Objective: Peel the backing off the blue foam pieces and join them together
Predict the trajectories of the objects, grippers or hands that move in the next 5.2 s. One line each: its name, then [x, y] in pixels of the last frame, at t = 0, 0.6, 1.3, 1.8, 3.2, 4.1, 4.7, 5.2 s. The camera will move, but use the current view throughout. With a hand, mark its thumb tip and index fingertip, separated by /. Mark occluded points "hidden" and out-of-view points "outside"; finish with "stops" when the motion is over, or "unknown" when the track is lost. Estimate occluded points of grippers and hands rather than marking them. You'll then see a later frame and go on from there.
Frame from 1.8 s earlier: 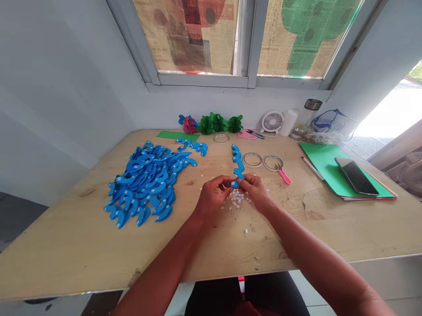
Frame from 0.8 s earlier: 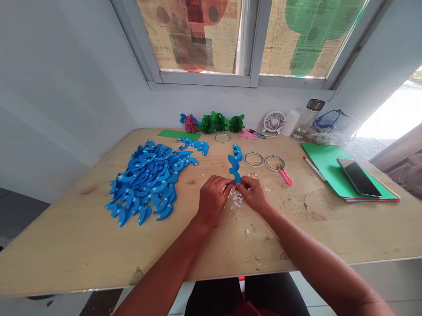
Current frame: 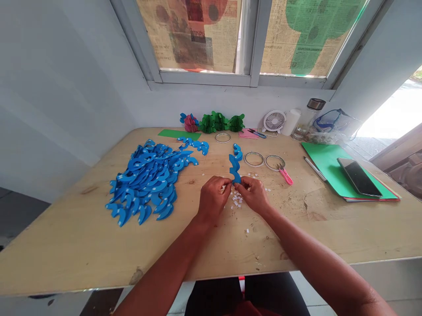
left hand: [230, 184]/[233, 185] [232, 185]/[234, 185] [232, 186]/[233, 191] [229, 186]/[233, 186] [227, 185]/[234, 179] [232, 185]/[233, 185] [233, 189]/[234, 190] [224, 175]/[227, 173]

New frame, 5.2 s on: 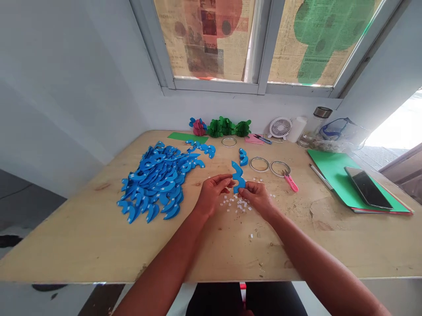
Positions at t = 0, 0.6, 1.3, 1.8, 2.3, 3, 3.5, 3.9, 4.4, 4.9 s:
joined blue foam crescents: [239, 178] [235, 181] [241, 187] [243, 186] [243, 186] [240, 189] [243, 186] [249, 181] [248, 182] [242, 186]
blue foam crescent piece: [198, 162] [198, 162] [198, 162] [198, 162] [201, 166] [225, 184] [226, 185] [231, 175] [227, 172] [222, 175]
blue foam crescent piece: hidden hidden hidden hidden hidden [218, 196] [196, 182] stops
left hand: [231, 179]/[233, 177] [231, 181]/[231, 181] [235, 190]/[239, 190] [212, 172]/[214, 169] [203, 170]/[204, 168] [229, 187]/[231, 188] [231, 178]/[230, 173] [234, 184]/[233, 182] [227, 178]/[224, 176] [227, 183]/[225, 180]
right hand: [238, 190]/[240, 197] [238, 191]/[237, 195] [241, 189]/[242, 193] [244, 185]/[244, 191] [244, 185]/[245, 191] [243, 188]/[240, 189] [245, 184]/[244, 189] [253, 178]/[251, 183] [250, 180]/[248, 184] [245, 184]/[243, 186]

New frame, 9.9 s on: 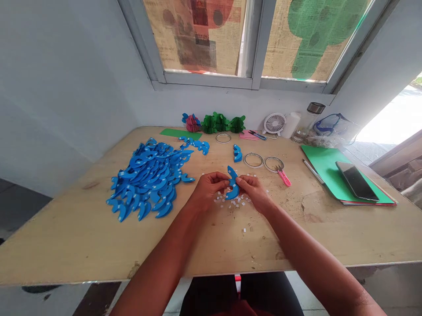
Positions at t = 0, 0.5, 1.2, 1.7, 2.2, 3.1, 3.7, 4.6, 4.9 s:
joined blue foam crescents: [234, 186] [236, 188] [235, 190] [236, 189] [235, 190] [232, 194] [232, 195] [233, 193] [239, 185]
left hand: [233, 182]/[231, 181] [234, 184]/[232, 183] [233, 185]/[232, 184] [232, 183]/[233, 181] [233, 184]/[231, 185] [233, 180]/[230, 182] [230, 177]/[229, 180] [228, 174]/[229, 179] [237, 182]/[235, 189]
right hand: [236, 179]/[235, 189] [233, 183]/[241, 190] [233, 182]/[238, 190] [235, 181]/[237, 188] [234, 183]/[236, 188] [231, 185]/[237, 193] [230, 187]/[234, 194] [232, 185]/[236, 192] [239, 178]/[240, 185]

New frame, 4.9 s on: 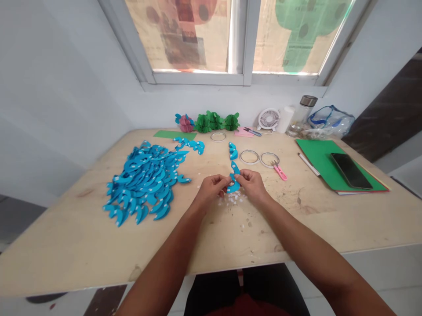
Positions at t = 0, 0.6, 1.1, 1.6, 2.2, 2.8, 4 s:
blue foam crescent piece: [235, 169] [237, 167] [235, 169] [240, 166] [242, 163] [242, 164] [240, 171]
left hand: [233, 179]/[231, 186] [236, 184]/[235, 190] [239, 183]/[232, 190] [237, 184]/[236, 186] [235, 186]/[235, 183] [236, 188]/[237, 181] [233, 189]/[236, 189]

